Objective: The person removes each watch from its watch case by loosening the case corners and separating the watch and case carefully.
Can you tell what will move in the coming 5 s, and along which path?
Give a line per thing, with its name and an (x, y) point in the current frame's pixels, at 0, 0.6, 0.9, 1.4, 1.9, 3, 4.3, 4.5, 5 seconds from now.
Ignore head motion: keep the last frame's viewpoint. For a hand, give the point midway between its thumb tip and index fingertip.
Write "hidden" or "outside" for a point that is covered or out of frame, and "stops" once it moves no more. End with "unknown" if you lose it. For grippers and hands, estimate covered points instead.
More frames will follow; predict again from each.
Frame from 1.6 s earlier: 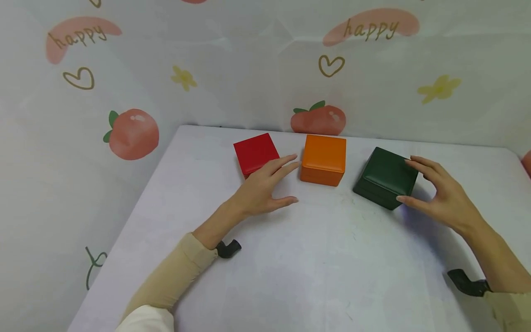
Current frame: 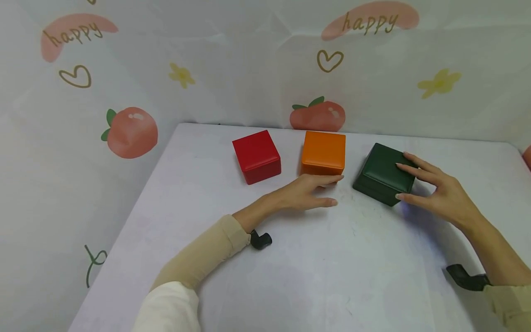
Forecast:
left hand: (339, 191) (347, 188) (350, 188) (354, 187) (356, 182) (361, 178) stops
right hand: (399, 181) (398, 183) (397, 182) (398, 183) (397, 183) (405, 180) (413, 161) (416, 156) (420, 152)

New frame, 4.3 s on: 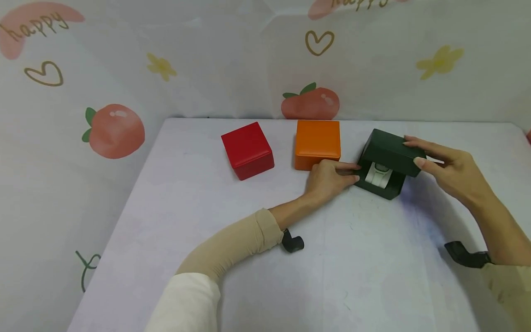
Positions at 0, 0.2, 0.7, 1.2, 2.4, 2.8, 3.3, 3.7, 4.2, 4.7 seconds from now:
dark green watch box: (388, 165) (388, 165) (389, 165) (389, 163) (395, 156) stops
left hand: (359, 173) (359, 173) (359, 173) (358, 173) (362, 176) (363, 177) (364, 178) (362, 179) (364, 175) (371, 170)
right hand: (412, 150) (415, 144) (420, 140) (419, 140) (432, 127) (434, 123) (436, 124) (441, 133) (441, 147) (425, 164)

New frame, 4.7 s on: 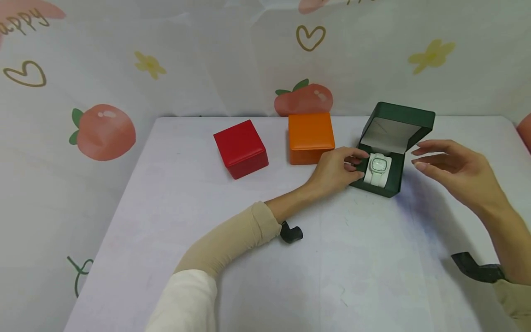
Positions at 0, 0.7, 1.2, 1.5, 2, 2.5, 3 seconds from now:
right hand: (418, 159) (395, 169) (390, 172) stops

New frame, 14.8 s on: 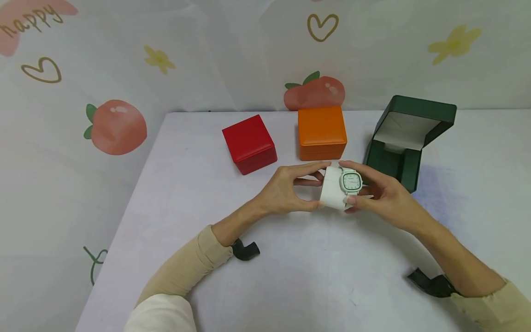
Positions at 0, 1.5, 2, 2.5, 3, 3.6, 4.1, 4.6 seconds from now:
pale green wristwatch: (351, 183) (351, 178) (353, 177) (358, 177) (359, 183) (359, 187) (359, 201) (360, 211)
right hand: (343, 183) (348, 175) (351, 175) (355, 172) (356, 179) (359, 183) (358, 198) (360, 209)

